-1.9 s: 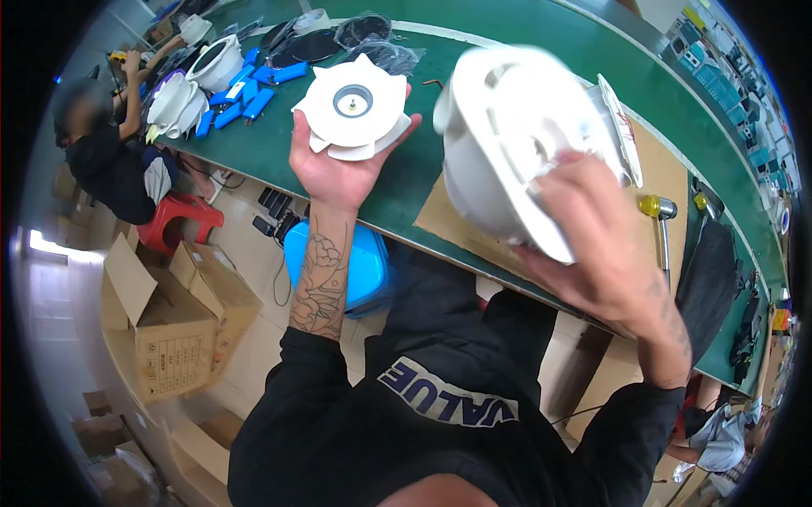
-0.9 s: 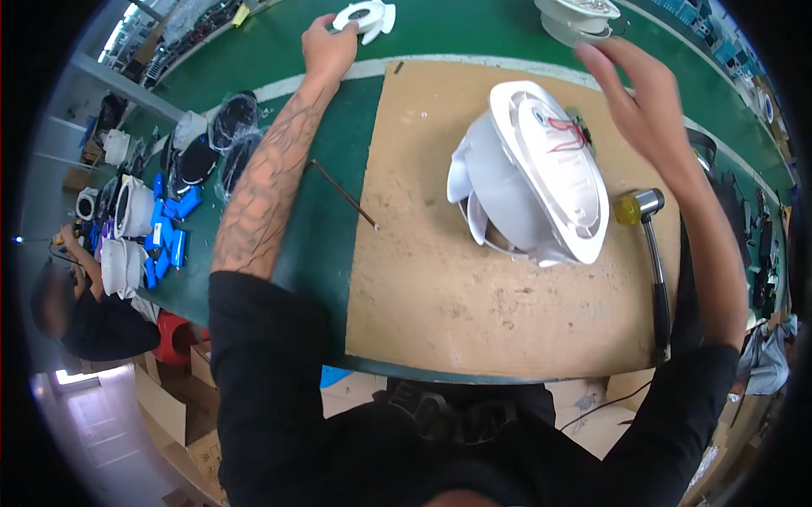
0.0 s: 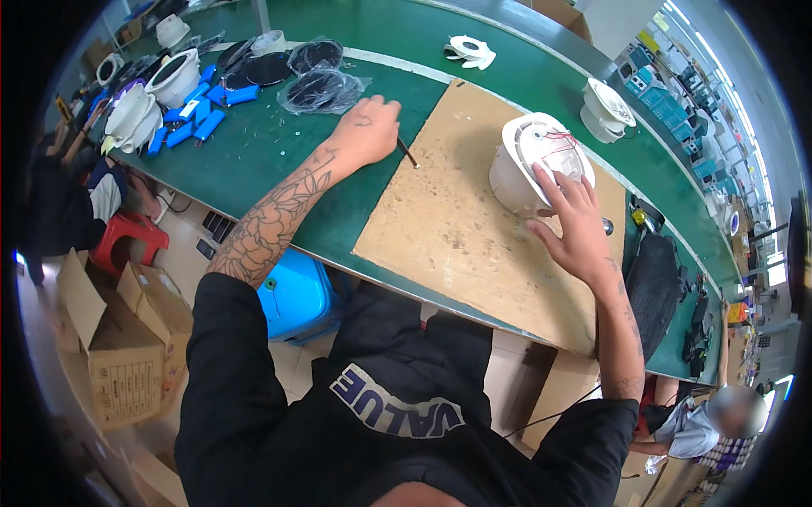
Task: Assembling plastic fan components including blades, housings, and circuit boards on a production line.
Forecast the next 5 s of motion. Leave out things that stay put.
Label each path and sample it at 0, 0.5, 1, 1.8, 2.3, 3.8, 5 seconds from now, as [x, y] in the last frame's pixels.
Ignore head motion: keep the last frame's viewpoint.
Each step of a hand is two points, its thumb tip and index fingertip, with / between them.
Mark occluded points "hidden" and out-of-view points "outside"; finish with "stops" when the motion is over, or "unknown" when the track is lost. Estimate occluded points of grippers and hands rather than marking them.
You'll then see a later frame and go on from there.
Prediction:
white fan housing with blades and circuit board: [546, 160] [510, 204] [525, 213] [525, 213] [525, 213] [509, 200] [553, 188]
L-shaped hex key: [402, 144] [403, 89] [522, 157] [535, 170] [541, 175] [398, 139] [478, 145]
yellow-tipped mallet: [606, 227] [606, 227] [609, 253] [614, 266] [657, 190] [606, 275] [606, 275]
left hand: [395, 129]/[399, 116] [405, 78]/[412, 60] [512, 166]/[523, 153] [517, 190]/[525, 189] [516, 190]/[528, 196] [396, 121]/[392, 98] [529, 264]/[523, 120]
right hand: [538, 219]/[539, 169] [505, 270]/[502, 226] [587, 278]/[606, 257] [610, 285]/[611, 281] [657, 244]/[665, 200] [468, 274]/[500, 221] [568, 228]/[556, 203]

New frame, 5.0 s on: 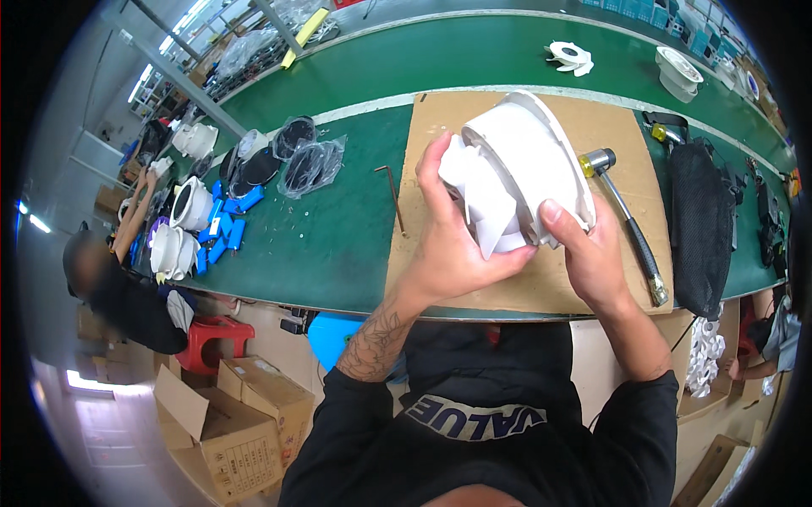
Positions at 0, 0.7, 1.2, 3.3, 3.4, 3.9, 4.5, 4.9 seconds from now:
white fan housing with blades and circuit board: [518, 171] [508, 182] [507, 184] [514, 201] [523, 197] [529, 203] [521, 202] [508, 191]
left hand: [533, 256]/[444, 129] [498, 257]/[469, 160] [489, 265]/[448, 170] [500, 324]/[411, 193] [522, 323]/[425, 185] [523, 308]/[497, 180] [501, 286]/[470, 171] [500, 274]/[419, 162]
right hand: [545, 208]/[535, 181] [539, 195]/[521, 183] [539, 201]/[521, 186] [540, 273]/[544, 205] [560, 258]/[550, 201] [576, 232]/[549, 188] [576, 223]/[548, 176] [549, 228]/[525, 192]

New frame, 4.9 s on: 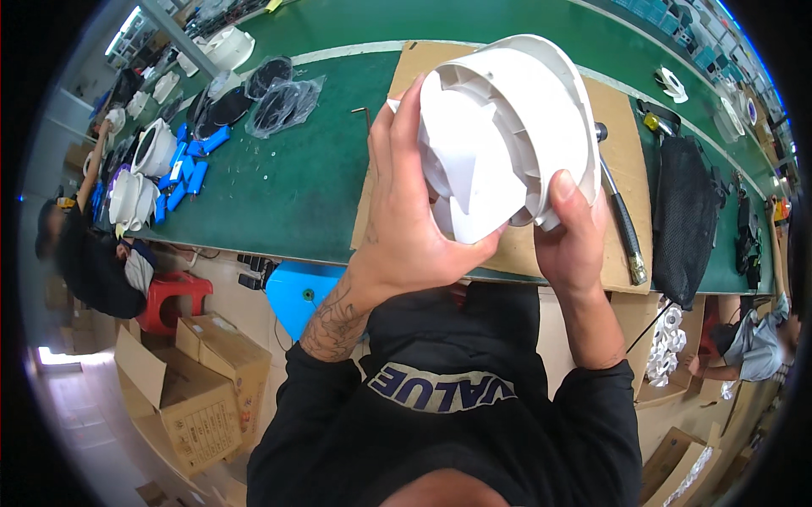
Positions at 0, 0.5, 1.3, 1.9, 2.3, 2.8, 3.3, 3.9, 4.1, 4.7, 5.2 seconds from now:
white fan housing with blades and circuit board: [507, 137] [496, 154] [476, 158] [459, 160] [508, 136] [531, 139] [509, 151] [460, 153] [458, 150] [466, 149] [466, 149]
white plastic ring: hidden hidden hidden [440, 90] [440, 90] [460, 151] [444, 183] [450, 213] stops
L-shaped hex key: [367, 122] [367, 122] [367, 122] [367, 122] [367, 122] [367, 122] [367, 122] [371, 137] [373, 126] [335, 121] [420, 166]
left hand: [489, 225]/[417, 89] [469, 243]/[480, 134] [457, 247]/[439, 119] [442, 243]/[380, 115] [396, 171]/[355, 90] [449, 158]/[430, 114] [426, 112]/[454, 115] [392, 130]/[381, 112] [378, 137]/[375, 107] [411, 122]/[400, 104] [448, 139]/[458, 134]
right hand: [558, 175]/[528, 140] [545, 170]/[508, 146] [506, 187]/[485, 156] [483, 193]/[473, 172] [579, 131]/[546, 115] [623, 123]/[577, 96] [564, 206]/[548, 127] [486, 220]/[472, 154] [481, 225]/[472, 151] [613, 213]/[622, 191] [616, 209]/[625, 195]

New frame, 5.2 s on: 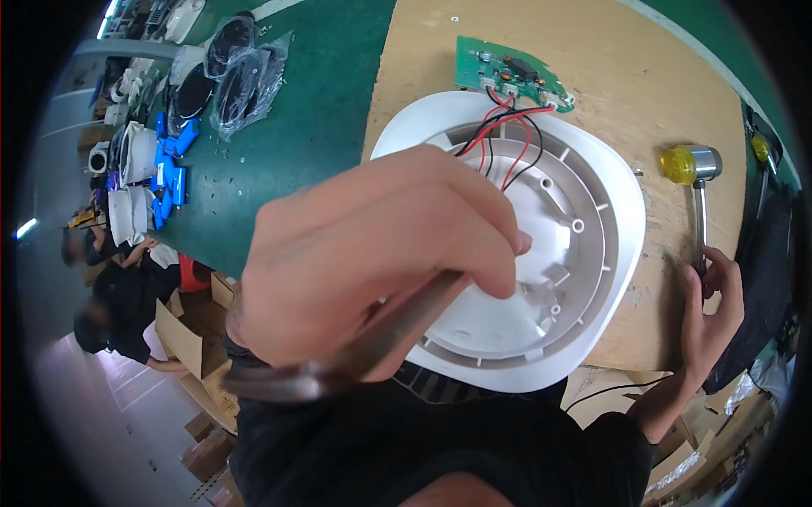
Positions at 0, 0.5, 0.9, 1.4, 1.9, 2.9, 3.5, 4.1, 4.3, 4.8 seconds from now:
white fan housing with blades and circuit board: [502, 241] [502, 241] [502, 241] [502, 241] [502, 241] [502, 241] [502, 241] [502, 241] [502, 241] [496, 267]
L-shaped hex key: [400, 327] [420, 236] [504, 235] [513, 339] [502, 396] [514, 320] [499, 367] [516, 312] [494, 309] [291, 175]
yellow-tipped mallet: [700, 253] [700, 260] [698, 254] [721, 265] [716, 450] hidden hidden hidden [734, 326] [679, 284]
left hand: [459, 262]/[477, 283] [461, 262]/[498, 264] [495, 250]/[517, 243] [507, 260]/[541, 242] [520, 257]/[543, 243] [525, 224]/[545, 213] [527, 255]/[551, 236] [528, 235]/[542, 224] [514, 228]/[538, 211] [302, 143]/[304, 97]
right hand: [691, 268]/[708, 254] [692, 276]/[708, 257] [691, 275]/[710, 256] [716, 277]/[722, 263] [691, 457]/[735, 440] unknown

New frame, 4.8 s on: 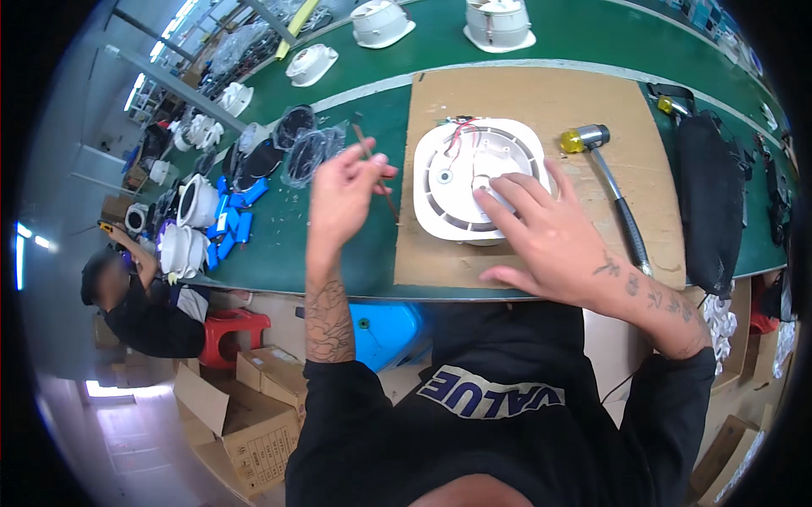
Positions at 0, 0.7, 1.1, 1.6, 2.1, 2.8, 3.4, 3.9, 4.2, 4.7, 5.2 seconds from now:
white fan housing with blades and circuit board: [481, 180] [522, 139] [525, 167] [527, 176] [516, 172] [509, 178] [501, 176] [456, 171] [461, 168] [477, 159] [505, 151]
white plastic ring: [481, 243] [481, 243] [481, 243] [481, 243] [481, 243] [481, 243] [481, 243] [481, 243] [465, 223] [488, 211] [499, 204]
L-shaped hex key: [376, 171] [401, 185] stops
left hand: [381, 158]/[377, 143] [463, 207]/[423, 126] [532, 271]/[440, 124] [535, 256]/[470, 139] [527, 252]/[447, 141] [497, 245]/[444, 149] [494, 238]/[430, 148] [399, 191]/[401, 175] [435, 197]/[430, 174] [459, 203]/[454, 175] [448, 167]/[459, 156]
right hand: [498, 257]/[483, 195] [537, 172]/[535, 148] [566, 175]/[546, 162] [557, 186]/[538, 172] [545, 192]/[524, 172] [532, 211]/[515, 182] [524, 209]/[514, 175] [466, 231]/[481, 167] [480, 220]/[490, 157] [499, 206]/[504, 143] [584, 117]/[566, 110]

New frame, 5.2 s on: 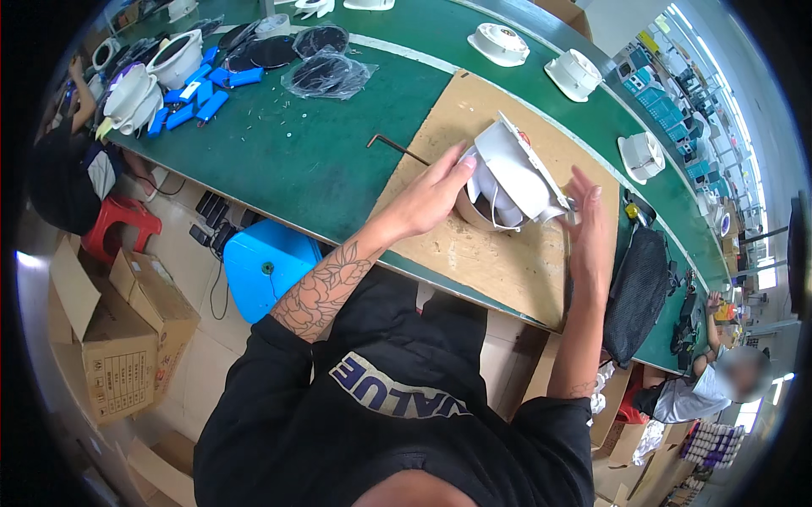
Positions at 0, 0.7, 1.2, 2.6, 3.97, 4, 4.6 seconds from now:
white fan housing with blades and circuit board: [514, 171] [234, 104] [237, 89] stops
white plastic ring: [487, 209] [238, 145] [256, 123] stops
white fan housing with display board: [641, 156] [641, 156] [641, 156] [537, 114] [511, 111] stops
white fan housing with blades and circuit board: [572, 75] [572, 75] [572, 75] [572, 75] [640, 132] [642, 133] [657, 161]
left hand: [467, 156]/[467, 153] [192, 121]/[218, 110] [250, 72]/[251, 53] [482, 67]/[499, 79] [400, 102]/[400, 100] [400, 102]/[401, 100] [495, 89]/[501, 79]
right hand: [594, 182]/[573, 169] [254, 73]/[283, 83] [579, 89]/[562, 95] [542, 175]/[545, 155] [629, 129]/[656, 144] [631, 130]/[657, 147] [670, 187]/[676, 177]

